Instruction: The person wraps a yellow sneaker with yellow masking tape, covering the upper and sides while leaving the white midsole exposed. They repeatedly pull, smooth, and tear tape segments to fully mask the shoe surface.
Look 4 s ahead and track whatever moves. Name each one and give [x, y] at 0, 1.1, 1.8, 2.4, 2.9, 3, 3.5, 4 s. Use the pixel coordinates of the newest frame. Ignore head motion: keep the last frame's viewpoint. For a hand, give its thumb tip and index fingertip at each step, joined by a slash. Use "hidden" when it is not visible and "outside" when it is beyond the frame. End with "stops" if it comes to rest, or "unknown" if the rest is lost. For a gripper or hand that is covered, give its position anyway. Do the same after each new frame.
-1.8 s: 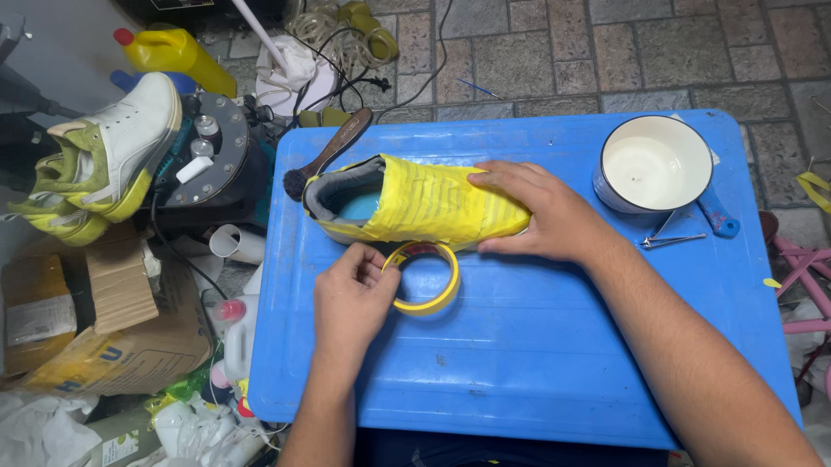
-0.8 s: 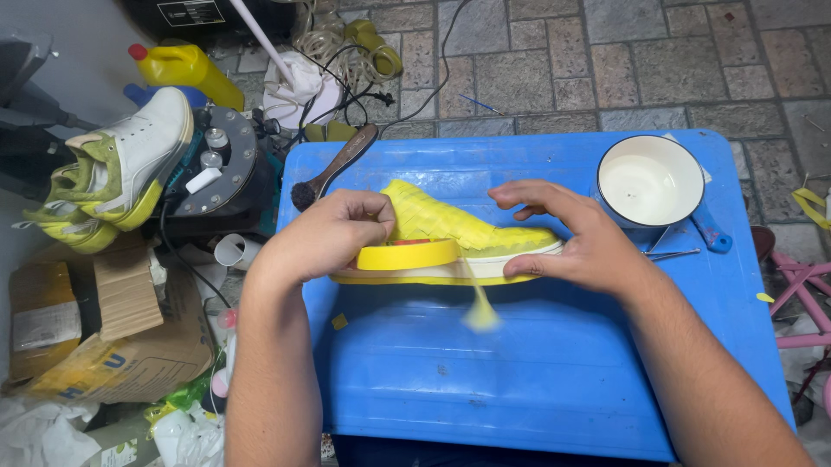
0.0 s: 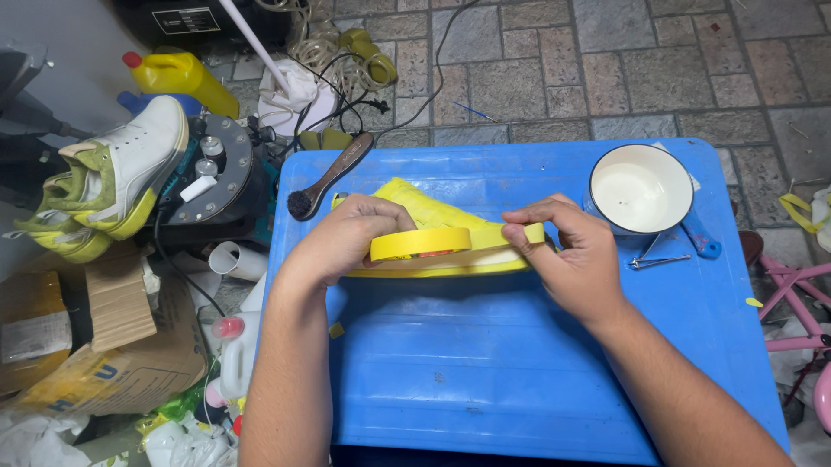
sneaker covered in yellow tape: [431, 223] [438, 221] [446, 223] [451, 223] stops
left hand: [398, 228]/[413, 242] [404, 246]/[387, 235] [408, 242]/[411, 211] [413, 245]/[415, 225] stops
right hand: [508, 232]/[510, 221] [524, 218]/[535, 204] [524, 220]/[529, 207] [545, 223]/[538, 209] stops

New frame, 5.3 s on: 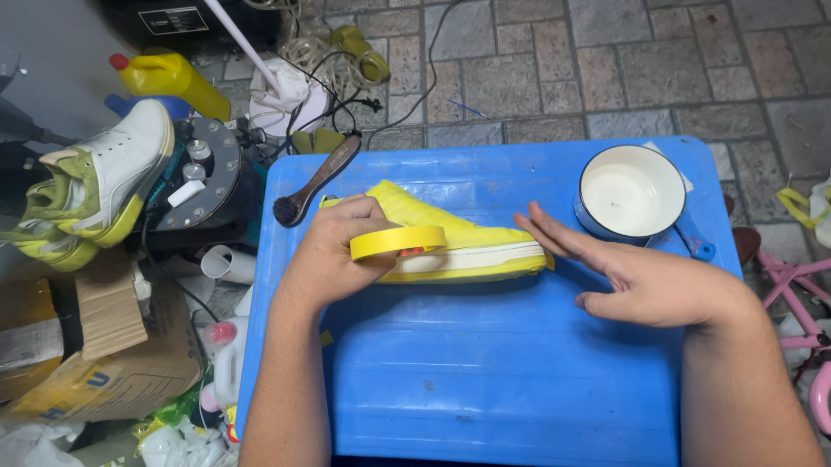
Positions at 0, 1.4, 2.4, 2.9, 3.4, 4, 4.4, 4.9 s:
sneaker covered in yellow tape: [438, 233] [402, 236] [395, 247] [397, 245] [392, 247] [387, 248] [382, 247] [381, 246]
roll of yellow masking tape: [397, 243] [375, 247] [288, 249] [298, 241] [281, 240] stops
left hand: [397, 255]/[404, 238] [375, 278]/[368, 241] [325, 248]/[296, 242] [331, 239]/[296, 233] [330, 239]/[294, 236] stops
right hand: [590, 309]/[535, 210] [466, 297]/[450, 231] [465, 297]/[442, 241] [466, 296]/[443, 240] [464, 296]/[438, 242] [470, 299]/[423, 244] [468, 301]/[399, 247] [435, 310]/[378, 251]

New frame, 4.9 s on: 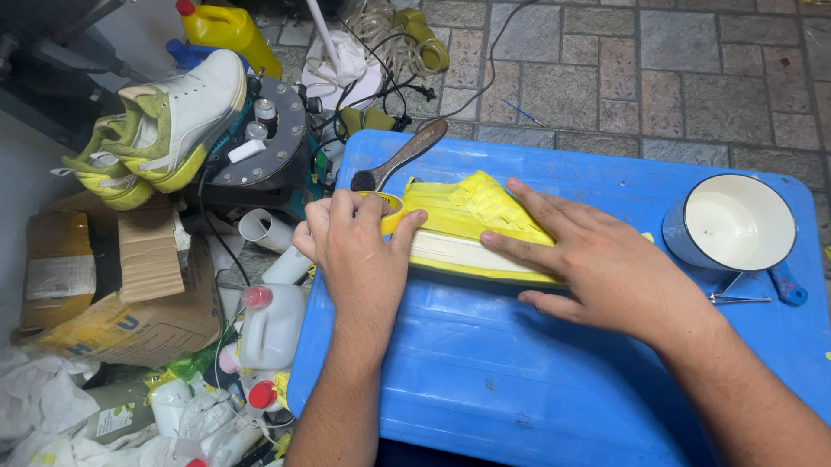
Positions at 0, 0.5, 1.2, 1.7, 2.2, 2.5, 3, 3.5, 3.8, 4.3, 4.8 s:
sneaker covered in yellow tape: [480, 230] [468, 222] [506, 232] [482, 218] [486, 214] [481, 212] [488, 213] [483, 215] [494, 214] [485, 221] [508, 236]
roll of yellow masking tape: [379, 213] [390, 216] [405, 236] [416, 251] [416, 251] [416, 251] [416, 251] [416, 251] [416, 251] [416, 251] [414, 264]
left hand: [421, 218]/[389, 209] [420, 215]/[398, 195] [440, 225]/[440, 209] [612, 243]/[600, 228] [627, 233]/[607, 228] [623, 230]/[606, 226] [625, 233]/[609, 228] [620, 226]/[610, 207] [618, 237]/[621, 230] [583, 255]/[587, 245] [428, 257]/[423, 219]
right hand: [528, 304]/[480, 233] [485, 307]/[450, 227] [635, 260]/[622, 216] [630, 241]/[623, 236] [627, 236]/[615, 234] [627, 235]/[620, 233] [649, 236]/[643, 227] [661, 267]/[660, 258] [658, 309]/[657, 294] [596, 287]/[601, 232] [592, 295]/[599, 234]

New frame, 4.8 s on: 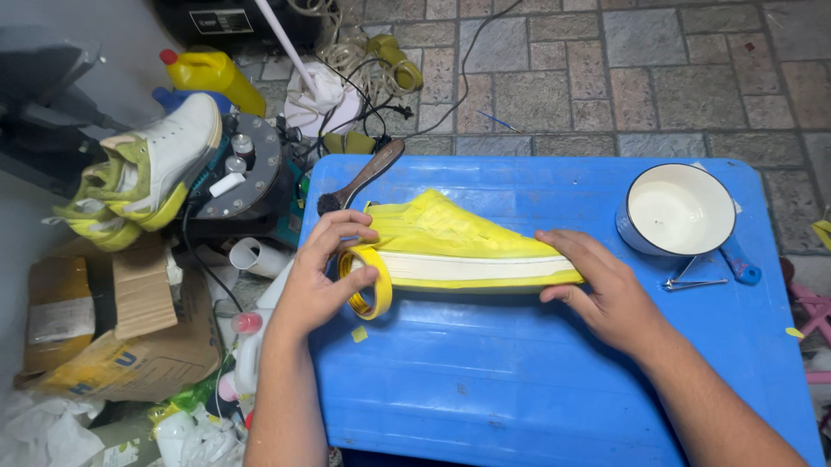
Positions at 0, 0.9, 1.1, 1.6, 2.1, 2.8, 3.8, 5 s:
sneaker covered in yellow tape: [454, 246] [471, 246] [473, 247] [470, 247] [472, 248] [476, 245] [471, 251] [494, 213]
roll of yellow masking tape: [365, 280] [395, 329] [391, 332] [390, 339] [385, 335] [377, 329] [378, 335] [421, 320]
left hand: [380, 273]/[374, 238] [392, 307]/[390, 285] [392, 309]/[391, 288] [393, 319]/[394, 295] [397, 314]/[392, 296] [390, 317]/[387, 303] [388, 319]/[387, 306] [421, 312]/[419, 302]
right hand: [541, 295]/[541, 236] [513, 277]/[504, 232] [463, 305]/[453, 265] [482, 287]/[474, 255] [479, 276]/[470, 251] [478, 273]/[469, 251] [500, 262]/[497, 226] [470, 280]/[489, 249]

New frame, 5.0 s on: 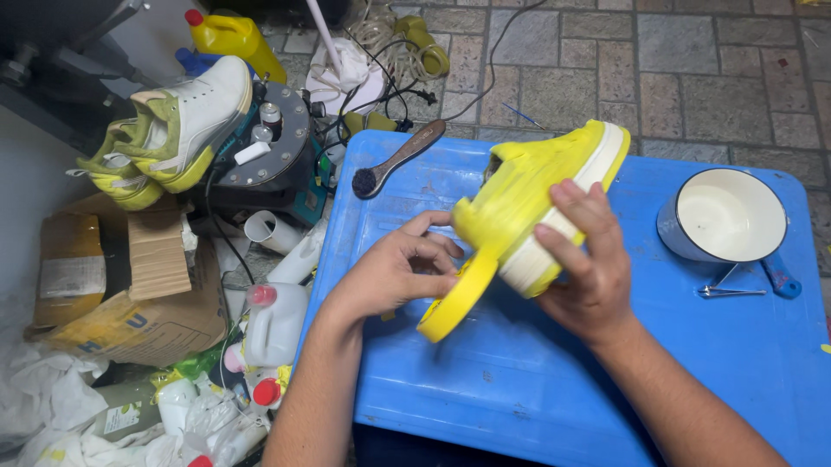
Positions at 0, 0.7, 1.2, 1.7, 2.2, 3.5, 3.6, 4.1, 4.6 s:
sneaker covered in yellow tape: [545, 195] [666, 146] [543, 242] [534, 240] [529, 222] [515, 225] [512, 226] [520, 224] [521, 227]
roll of yellow masking tape: [457, 298] [664, 213] [640, 219] [640, 195] [545, 205] [419, 248] [415, 247] [385, 252] [358, 257]
left hand: [455, 291]/[453, 281] [597, 187]/[624, 191] [612, 255]/[593, 206] [648, 211]/[585, 201] [555, 222]/[505, 223] [451, 237]/[436, 235] [443, 240]/[423, 240] [449, 241]/[435, 233] [435, 240]/[437, 234]
right hand: [508, 263]/[542, 229] [628, 214]/[684, 167] [628, 231]/[632, 198] [601, 222]/[618, 180] [602, 222]/[613, 180] [596, 234]/[614, 198] stops

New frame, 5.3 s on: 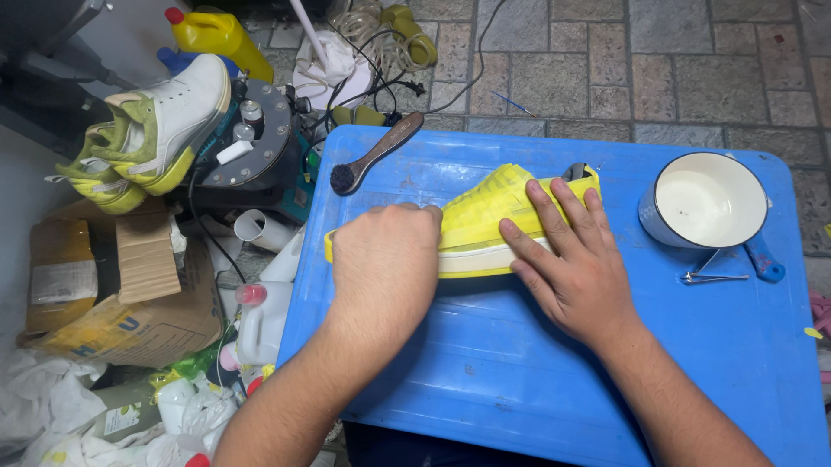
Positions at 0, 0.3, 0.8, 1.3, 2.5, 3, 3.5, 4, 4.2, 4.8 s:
sneaker covered in yellow tape: [496, 223] [499, 223] [513, 226] [509, 228] [499, 232] [497, 234] [494, 234] [495, 236] [495, 231] [497, 210]
roll of yellow masking tape: [339, 246] [355, 247] [359, 262] [355, 253] [333, 241] [339, 240] [342, 240] [349, 242] hidden hidden
left hand: [417, 236]/[421, 235] [432, 242]/[429, 236] [437, 256]/[433, 242] [435, 261]/[433, 253] [355, 241]/[348, 233] [361, 242]/[351, 235] [363, 245]/[356, 232] [368, 249]/[368, 226] [370, 263]/[376, 246] [387, 272]/[382, 263]
right hand: [513, 266]/[502, 224] [514, 268]/[499, 223] [469, 291]/[455, 243] [469, 296]/[453, 250] [468, 290]/[455, 252] [471, 287]/[455, 255] [470, 288]/[452, 257] [472, 288]/[452, 261] [488, 283]/[459, 262] [497, 270]/[467, 247]

